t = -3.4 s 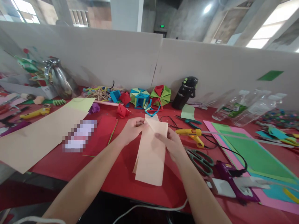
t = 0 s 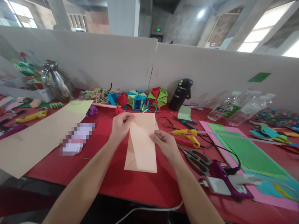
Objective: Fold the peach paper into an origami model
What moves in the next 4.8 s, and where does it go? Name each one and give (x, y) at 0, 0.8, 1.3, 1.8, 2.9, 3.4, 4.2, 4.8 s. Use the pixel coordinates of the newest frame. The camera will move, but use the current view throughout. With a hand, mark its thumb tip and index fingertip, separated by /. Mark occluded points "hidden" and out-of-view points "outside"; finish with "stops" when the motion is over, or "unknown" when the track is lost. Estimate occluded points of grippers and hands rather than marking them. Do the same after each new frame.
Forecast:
peach paper sheet: (142, 142) (140, 131) (142, 129) (153, 127) (145, 155) stops
left hand: (134, 116)/(134, 118) (126, 110)/(127, 111) (126, 113)/(126, 115) (128, 129)/(133, 129) (145, 126)/(144, 125) (145, 126)/(145, 125) (145, 125)/(146, 124) (143, 124)/(143, 126)
right hand: (151, 136)/(151, 135) (150, 136)/(150, 134) (158, 132)/(157, 131) (167, 127)/(166, 126) (156, 133)/(154, 133) (155, 134)/(154, 137) (155, 134)/(154, 134) (157, 132)/(155, 136)

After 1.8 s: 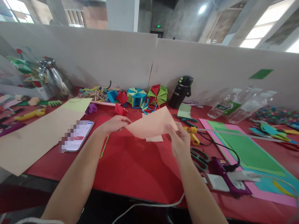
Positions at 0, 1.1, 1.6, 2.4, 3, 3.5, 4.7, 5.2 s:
peach paper sheet: (152, 124) (144, 153) (143, 154) (145, 154) (143, 153) (144, 152) (145, 146) (144, 141)
left hand: (128, 127)/(133, 127) (145, 124)/(144, 123) (145, 123)/(145, 122) (144, 122)/(145, 122) (143, 121)/(142, 123) (142, 122)/(142, 124) (139, 119)/(138, 121) (134, 115)/(134, 117)
right hand: (167, 125)/(166, 124) (155, 130)/(153, 131) (155, 131)/(154, 135) (155, 131)/(154, 132) (157, 129)/(155, 133) (161, 127)/(160, 135) (155, 129)/(154, 133) (152, 133)/(152, 135)

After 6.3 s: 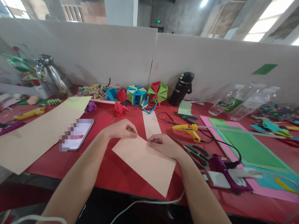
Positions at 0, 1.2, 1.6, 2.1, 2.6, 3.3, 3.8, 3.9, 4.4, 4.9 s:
peach paper sheet: (146, 162) (151, 155) (156, 149) (147, 151) (153, 133) (159, 151) (158, 157) (158, 152) (159, 149) (157, 149)
left hand: (138, 137)/(137, 138) (147, 140)/(148, 143) (135, 122)/(136, 122) (147, 135)/(149, 139) (146, 122)/(143, 126) (157, 134)/(158, 132) (153, 128)/(159, 128) (149, 121)/(159, 129) (157, 136)/(158, 135) (155, 131)/(156, 129)
right hand: (146, 144)/(146, 146) (171, 146)/(171, 150) (177, 143)/(176, 146) (171, 144)/(172, 147) (171, 139)/(167, 139) (171, 136)/(165, 134) (174, 142)/(165, 133) (179, 143)/(165, 133) (173, 136)/(169, 137) (172, 141)/(164, 134)

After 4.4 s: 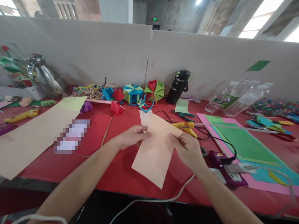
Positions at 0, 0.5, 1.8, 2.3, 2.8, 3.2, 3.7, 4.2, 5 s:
peach paper sheet: (156, 148) (154, 148) (150, 151) (150, 152) (150, 152) (151, 157) (154, 158) (156, 164) (151, 152)
left hand: (154, 135)/(155, 134) (152, 129)/(153, 128) (149, 141)/(150, 136) (149, 140)/(150, 137) (151, 140)/(150, 137) (154, 144)/(154, 144) (156, 146)/(154, 145) (156, 152)/(153, 151) (149, 141)/(146, 142)
right hand: (170, 134)/(166, 135) (169, 140)/(160, 132) (158, 142)/(158, 139) (158, 143)/(158, 141) (157, 144)/(158, 141) (159, 141)/(161, 145) (163, 136)/(164, 144) (161, 138)/(170, 149) (148, 177)/(144, 144)

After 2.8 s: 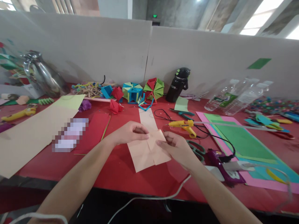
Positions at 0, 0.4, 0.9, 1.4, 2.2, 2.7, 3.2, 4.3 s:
peach paper sheet: (149, 150) (150, 155) (153, 156) (155, 162) (150, 150) (153, 137) (153, 140) (156, 138)
left hand: (150, 138)/(149, 136) (153, 142)/(153, 142) (155, 144)/(154, 143) (155, 150)/(152, 149) (149, 139)/(145, 140) (146, 130)/(144, 128) (147, 134)/(142, 132) (150, 135)/(148, 134)
right hand: (156, 142)/(157, 140) (158, 139)/(160, 143) (162, 135)/(163, 143) (160, 136)/(169, 147) (146, 175)/(143, 142) (167, 151)/(150, 136) (160, 155)/(147, 144) (158, 151)/(157, 140)

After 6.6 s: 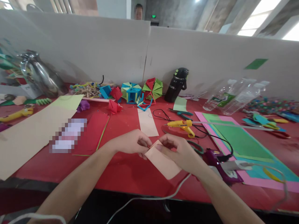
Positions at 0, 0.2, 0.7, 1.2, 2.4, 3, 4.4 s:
peach paper sheet: (163, 159) (158, 167) (154, 165) (155, 166) (157, 141) (157, 144) (153, 147)
left hand: (150, 153)/(155, 154) (147, 155)/(151, 157) (146, 151)/(149, 153) (145, 152)/(150, 154) (152, 137)/(155, 134) (151, 135)/(152, 134) (154, 135)/(153, 134)
right hand: (157, 144)/(159, 148) (155, 149)/(159, 154) (154, 149)/(158, 154) (155, 149)/(158, 154) (168, 141)/(167, 140) (167, 140)/(166, 141) (162, 137)/(164, 138)

